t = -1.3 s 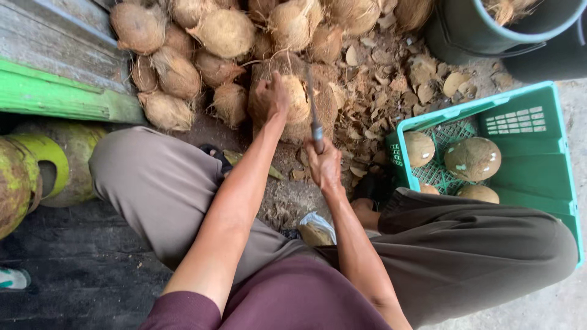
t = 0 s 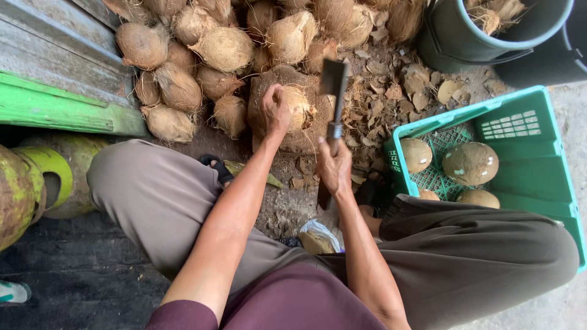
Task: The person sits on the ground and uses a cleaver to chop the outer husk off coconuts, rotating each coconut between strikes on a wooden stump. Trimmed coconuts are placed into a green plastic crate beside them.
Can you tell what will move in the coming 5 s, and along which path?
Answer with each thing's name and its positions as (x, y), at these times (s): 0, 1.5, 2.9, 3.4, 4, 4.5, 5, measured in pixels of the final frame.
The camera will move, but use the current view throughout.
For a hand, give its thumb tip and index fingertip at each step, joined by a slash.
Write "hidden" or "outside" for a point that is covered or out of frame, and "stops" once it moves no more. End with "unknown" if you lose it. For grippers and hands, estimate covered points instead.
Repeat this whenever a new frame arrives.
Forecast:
partly trimmed coconut: (290, 108) (291, 113) (290, 113) (289, 113) stops
cleaver with wooden handle: (335, 126) (343, 122) (333, 124) (321, 137) (362, 124) (349, 130) (315, 124)
left hand: (280, 84)/(285, 88) (285, 94)/(283, 89) (284, 95)/(282, 91) (285, 93)/(284, 93) (279, 94)/(280, 94) (271, 94)/(270, 97) (267, 91)/(277, 100)
right hand: (321, 142)/(322, 149) (326, 133)/(329, 148) (320, 140)/(325, 155) (311, 150)/(320, 162) (342, 134)/(342, 143) (338, 142)/(344, 147) (304, 137)/(309, 144)

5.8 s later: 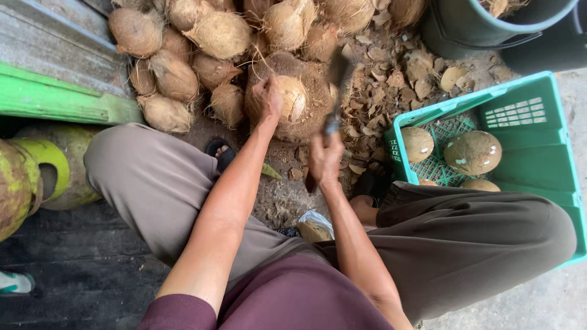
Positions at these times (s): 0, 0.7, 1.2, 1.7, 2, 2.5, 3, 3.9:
cleaver with wooden handle: (331, 122) (331, 110) (315, 120) (320, 124) (324, 123) (338, 113) (344, 124) (328, 126)
left hand: (269, 71)/(276, 84) (272, 75)/(274, 87) (275, 75)/(277, 83) (282, 77)/(280, 79) (283, 79)/(279, 86) (288, 69)/(291, 84) (286, 69)/(290, 86) (283, 78)/(289, 93)

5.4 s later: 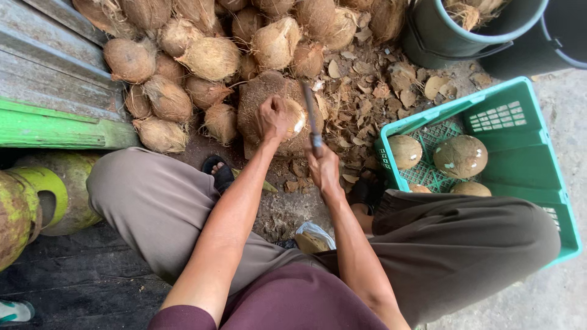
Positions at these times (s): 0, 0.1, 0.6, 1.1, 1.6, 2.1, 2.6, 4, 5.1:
left hand: (280, 95)/(280, 110) (275, 92)/(279, 107) (273, 95)/(278, 110) (275, 102)/(279, 110) (265, 100)/(272, 111) (265, 101)/(274, 111) (274, 99)/(260, 111) (267, 100)/(266, 109) (266, 102)/(265, 111)
right hand: (309, 145)/(309, 155) (308, 152)/(310, 162) (308, 152)/(308, 160) (304, 156)/(305, 164) (303, 152)/(305, 160) (301, 150)/(303, 159) (299, 153)/(308, 164) (302, 145)/(306, 159) (303, 147)/(310, 158)

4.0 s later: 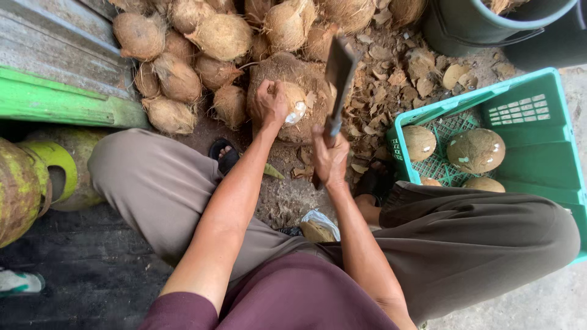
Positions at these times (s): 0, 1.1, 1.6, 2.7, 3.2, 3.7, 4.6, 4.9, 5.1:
cleaver with wooden handle: (332, 122) (325, 117) (330, 120) (325, 128) (332, 121) (332, 120) (317, 127) (338, 121) (329, 125)
left hand: (279, 85)/(277, 94) (277, 86)/(276, 96) (279, 85)/(274, 93) (281, 82)/(284, 84) (285, 77)/(287, 88) (281, 83)/(285, 85) (284, 83)/(287, 89) stops

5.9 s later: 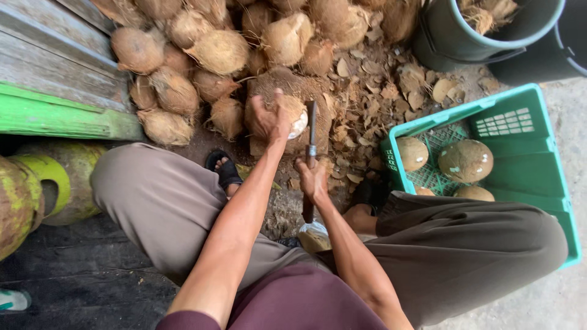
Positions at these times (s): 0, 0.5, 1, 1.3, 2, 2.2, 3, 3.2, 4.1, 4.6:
cleaver with wooden handle: (312, 149) (333, 138) (312, 148) (340, 140) (323, 141) (313, 141) (315, 139) (315, 143) (323, 136) (328, 136)
left hand: (281, 95)/(268, 102) (279, 97)/(275, 97) (280, 95)/(272, 94) (281, 94)/(274, 94) (280, 94)/(272, 92) (280, 96)/(272, 94) (279, 97)/(273, 95) (281, 97)/(272, 94) (277, 98)/(277, 95) (277, 91)/(279, 93)
right hand: (299, 159)/(303, 169) (314, 146)/(315, 157) (306, 153)/(306, 162) (318, 144)/(319, 159) (306, 148)/(308, 160) (301, 150)/(308, 163) (304, 149)/(308, 160) (307, 149)/(308, 157) stops

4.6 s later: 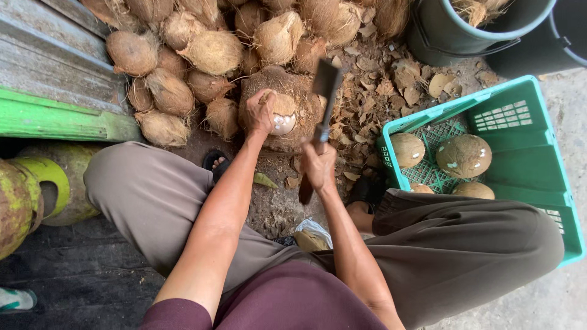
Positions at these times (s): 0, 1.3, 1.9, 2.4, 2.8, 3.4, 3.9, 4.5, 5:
cleaver with wooden handle: (321, 133) (314, 139) (313, 136) (310, 141) (309, 137) (311, 136) (322, 128) (309, 136) (306, 140)

